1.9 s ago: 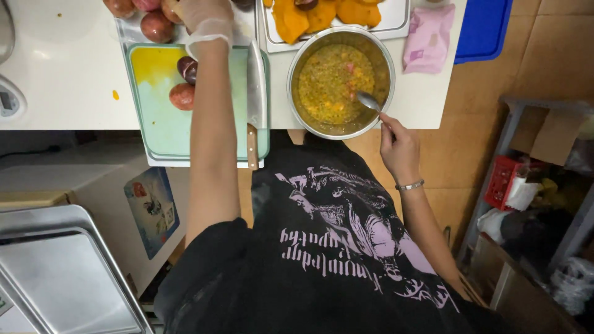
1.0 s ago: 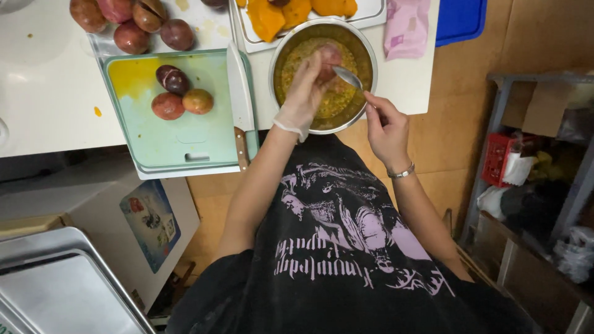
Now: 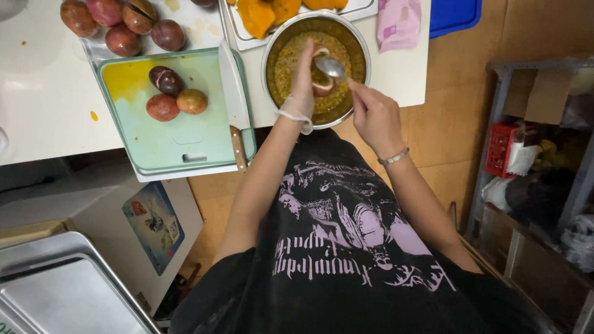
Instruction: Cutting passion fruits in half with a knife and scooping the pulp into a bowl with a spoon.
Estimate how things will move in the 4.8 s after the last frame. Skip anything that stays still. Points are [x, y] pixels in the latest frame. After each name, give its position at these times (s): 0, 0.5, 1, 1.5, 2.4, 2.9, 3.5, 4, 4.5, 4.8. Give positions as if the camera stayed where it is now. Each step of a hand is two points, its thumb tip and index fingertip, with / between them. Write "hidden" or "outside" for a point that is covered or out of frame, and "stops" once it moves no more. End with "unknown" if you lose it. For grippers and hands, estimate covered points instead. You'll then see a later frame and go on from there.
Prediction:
metal spoon: [334, 70] [327, 81] [325, 76] [331, 77] [327, 81] [332, 84] [337, 88] [337, 77] [328, 83] [331, 77]
reddish passion fruit: [321, 74] [317, 70] [318, 66] [317, 66] [322, 54] [333, 55] [333, 66] [319, 59] [328, 60] [320, 63]
left hand: [310, 42]/[324, 46] [305, 36]/[321, 42] [302, 34]/[320, 40] [300, 34]/[320, 41] [322, 31]/[330, 38] [344, 46]/[341, 48] [344, 54]/[339, 51] [331, 29]/[328, 32] [338, 43]/[332, 49] [332, 33]/[328, 45]

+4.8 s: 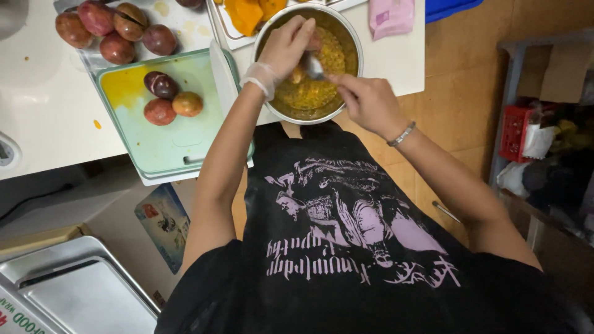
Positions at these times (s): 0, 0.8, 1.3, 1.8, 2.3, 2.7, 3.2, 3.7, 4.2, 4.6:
metal spoon: [316, 70] [319, 78] [324, 75] [318, 77] [321, 73] [337, 67] [338, 68] [333, 72] [330, 65] [335, 55]
reddish passion fruit: [305, 56] [305, 63] [301, 61] [301, 62] [295, 56] [282, 61] [283, 53] hidden hidden hidden
dark purple passion fruit: [190, 2] [190, 2] [190, 2] [190, 2] [190, 2] [190, 2] [190, 2] [190, 2] outside [294, 51]
left hand: [313, 24]/[312, 37] [316, 36]/[312, 47] [312, 30]/[312, 43] [303, 30]/[309, 35] [299, 21]/[317, 41] [283, 23]/[311, 34] [275, 11]/[306, 25] unknown
right hand: [337, 90]/[328, 81] [347, 99]/[331, 85] [346, 95]/[337, 86] [340, 96]/[334, 88] [342, 92]/[337, 85] [353, 86]/[347, 78] [355, 88]/[349, 77] [352, 91]/[349, 81] [349, 87]/[346, 75] [359, 79]/[353, 64]

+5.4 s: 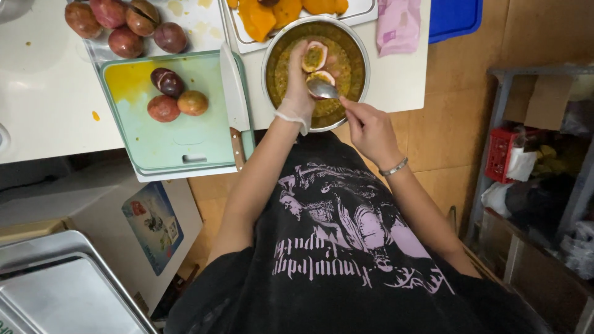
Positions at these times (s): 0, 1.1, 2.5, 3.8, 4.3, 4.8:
metal spoon: [326, 91] [327, 77] [338, 77] [329, 93] stops
left hand: [303, 42]/[323, 46] [306, 41]/[318, 42] [309, 41]/[324, 34] [337, 55]/[333, 47] [341, 56]/[332, 51] [344, 46]/[334, 46]
right hand: [350, 111]/[342, 97] [351, 96]/[343, 82] [362, 99]/[350, 85] [354, 113]/[337, 102] [358, 114]/[338, 99] [348, 109]/[339, 100]

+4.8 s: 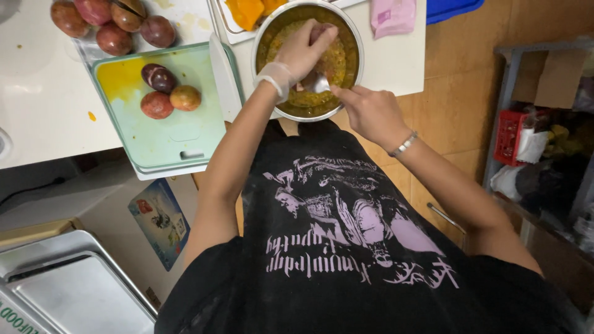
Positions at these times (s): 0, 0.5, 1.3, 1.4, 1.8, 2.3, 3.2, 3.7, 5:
metal spoon: [321, 85] [320, 83] [316, 81] [318, 82] [329, 79] [324, 80] [337, 80] [337, 78] [331, 80]
dark purple passion fruit: [316, 51] [317, 35] [311, 34] [310, 41] [307, 63] [306, 62] [272, 6] [193, 14] hidden
left hand: [336, 33]/[327, 34] [331, 27]/[326, 19] [318, 18]/[314, 12] [323, 21]/[315, 20] [317, 23]/[311, 39] [304, 23]/[319, 38] outside outside unknown
right hand: [343, 99]/[333, 90] [341, 100]/[332, 90] [343, 101]/[331, 88] [345, 104]/[330, 90] [355, 106]/[336, 90] [350, 105]/[337, 91] [359, 100]/[350, 88] [358, 100]/[351, 89] [341, 104]/[345, 93]

